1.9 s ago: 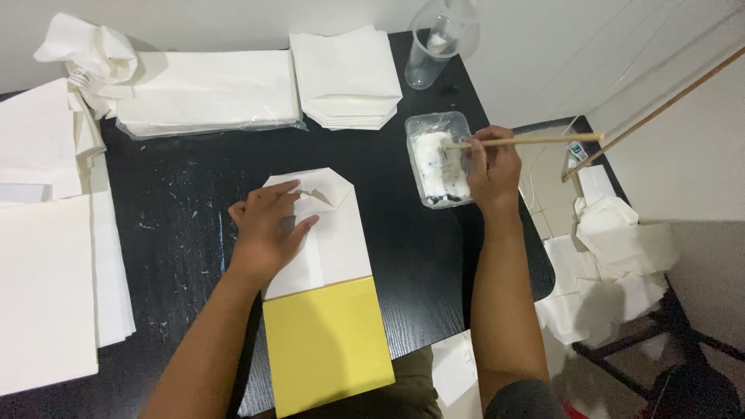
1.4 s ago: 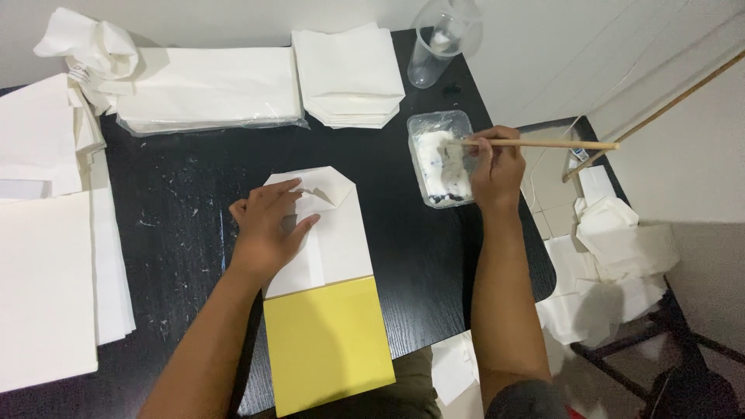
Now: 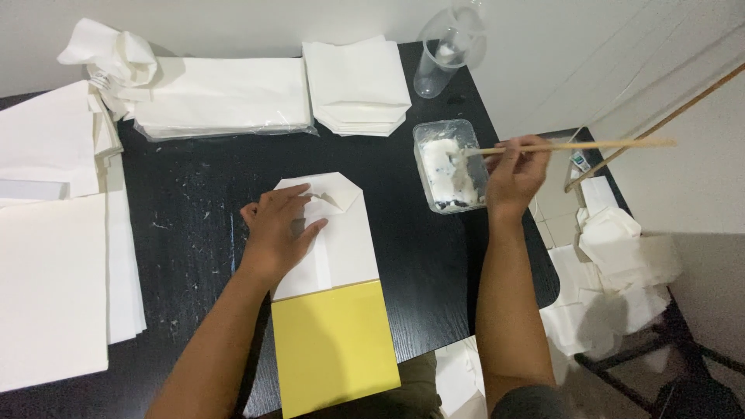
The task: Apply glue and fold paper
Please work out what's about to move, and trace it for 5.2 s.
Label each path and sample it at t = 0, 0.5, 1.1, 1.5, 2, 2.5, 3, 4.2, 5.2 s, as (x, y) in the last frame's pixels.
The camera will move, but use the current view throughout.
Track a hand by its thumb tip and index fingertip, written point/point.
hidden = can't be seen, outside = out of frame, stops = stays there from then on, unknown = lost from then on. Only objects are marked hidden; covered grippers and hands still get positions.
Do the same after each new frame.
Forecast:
long wooden glue brush: (565, 147) (550, 134) (383, 149) (374, 145) (376, 142) (376, 141) (381, 143) (377, 128) (380, 131)
white folded paper bag with yellow insert: (327, 290) (332, 286) (308, 267) stops
left hand: (325, 225)/(309, 203) (330, 230)/(329, 206) (338, 253)/(329, 223) (341, 255)/(332, 227) (341, 258)/(333, 228) (343, 262)/(334, 228) (345, 263)/(335, 229) (346, 266)/(339, 234) (301, 218)/(315, 202)
right hand: (516, 140)/(514, 142) (488, 128)/(497, 131) (331, 174)/(336, 164) (325, 175)/(329, 166) (326, 179)/(329, 170) (329, 184)/(330, 173) (326, 179)/(328, 169) (341, 175)/(341, 167) (342, 170)/(341, 160)

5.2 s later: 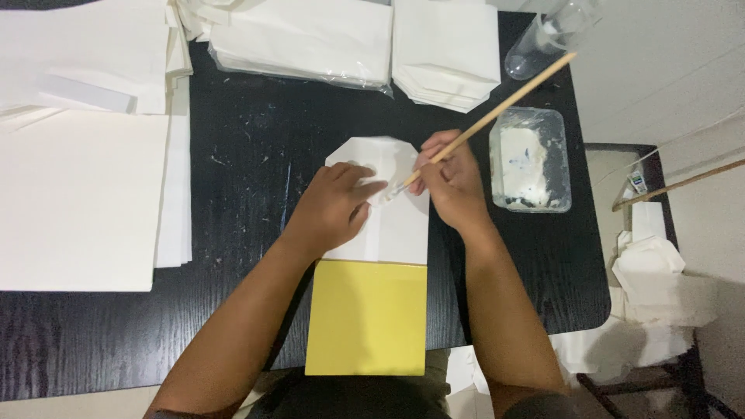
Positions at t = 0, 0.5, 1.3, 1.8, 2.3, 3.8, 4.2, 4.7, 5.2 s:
long wooden glue brush: (480, 126) (470, 126) (487, 138) (492, 136) (544, 127) (539, 153) (545, 167) stops
left hand: (366, 201)/(382, 186) (363, 200)/(379, 188) (364, 200)/(379, 186) (364, 200)/(379, 186) (365, 200)/(379, 187) (369, 191)/(379, 172) (369, 189)/(380, 170) (373, 177)/(370, 154) (370, 182)/(371, 161)
right hand: (424, 160)/(427, 149) (417, 168)/(418, 153) (419, 169)/(421, 158) (423, 172)/(425, 160) (474, 138)/(471, 135) (531, 153)/(542, 129) (446, 174)/(448, 139) (394, 189)/(390, 157) (392, 180)/(383, 162)

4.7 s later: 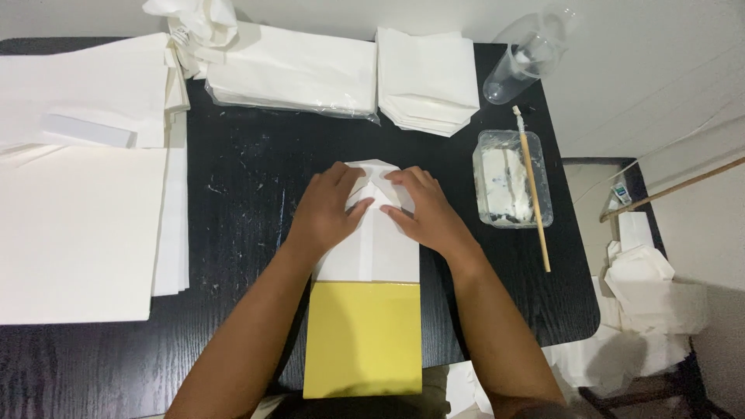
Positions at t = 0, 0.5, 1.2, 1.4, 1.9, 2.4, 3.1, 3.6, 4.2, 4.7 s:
left hand: (369, 200)/(365, 179) (367, 206)/(367, 185) (346, 214)/(349, 200) (343, 221)/(347, 203) (336, 223)/(338, 207) (358, 244)/(355, 217) (372, 216)/(366, 186) (354, 220)/(347, 201) (357, 214)/(344, 209) (375, 225)/(369, 189)
right hand: (389, 211)/(384, 181) (388, 202)/(378, 186) (372, 205)/(365, 180) (385, 201)/(380, 175) (388, 208)/(383, 180) (379, 214)/(376, 182) (391, 198)/(378, 182) (386, 203)/(382, 179) (389, 202)/(387, 190) (381, 207)/(375, 197)

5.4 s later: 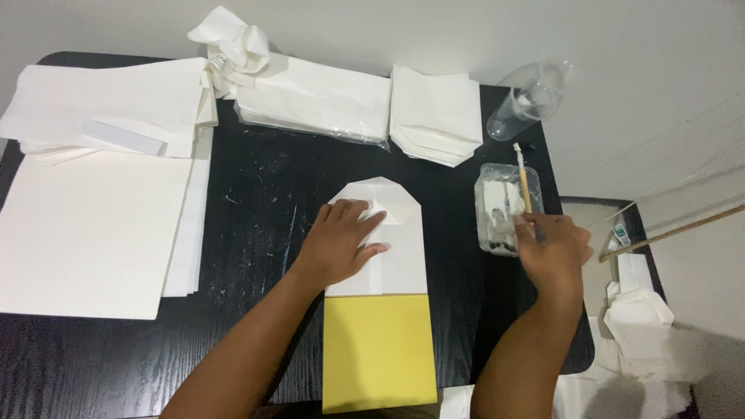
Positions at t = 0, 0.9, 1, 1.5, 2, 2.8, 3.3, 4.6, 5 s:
long wooden glue brush: (530, 218) (610, 218) (600, 211) (619, 199) (602, 185) (611, 217) (606, 217) (468, 200) (478, 200)
white folded paper bag with yellow insert: (376, 293) (376, 293) (376, 293) (376, 293) (376, 293) (378, 294) (390, 318) stops
left hand: (385, 247)/(382, 217) (388, 245)/(379, 217) (387, 246)/(379, 218) (384, 248)/(378, 220) (383, 249)/(377, 220) (367, 218)/(370, 192) (373, 241)/(380, 204) (408, 257)/(404, 219) (409, 258)/(405, 219)
right hand: (520, 218)/(527, 219) (597, 209)/(583, 205) (588, 203)/(573, 203) (572, 194)/(563, 196) (566, 196)/(558, 198) (614, 211)/(594, 211) (594, 203)/(589, 205) (408, 202)/(416, 194) (416, 198)/(424, 190)

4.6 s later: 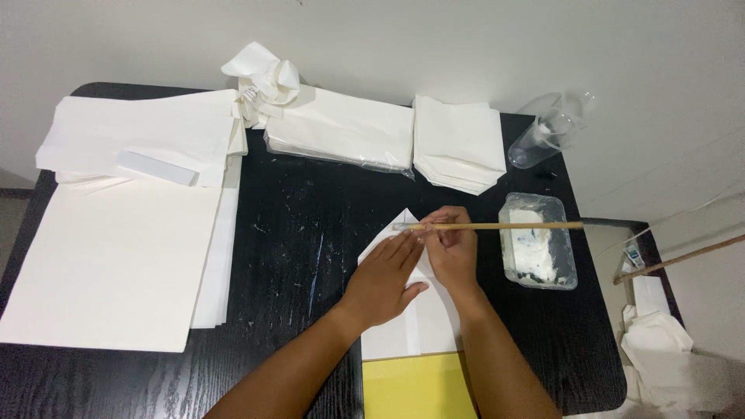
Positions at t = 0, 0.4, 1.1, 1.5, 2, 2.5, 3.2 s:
long wooden glue brush: (488, 226) (497, 225) (490, 225) (492, 232) (491, 231) (504, 235) (505, 234)
right hand: (427, 226)/(434, 219) (434, 223)/(442, 215) (433, 221)/(438, 215) (437, 218)/(440, 214) (435, 219)/(437, 214) (443, 220)/(451, 214) (445, 225)/(449, 218)

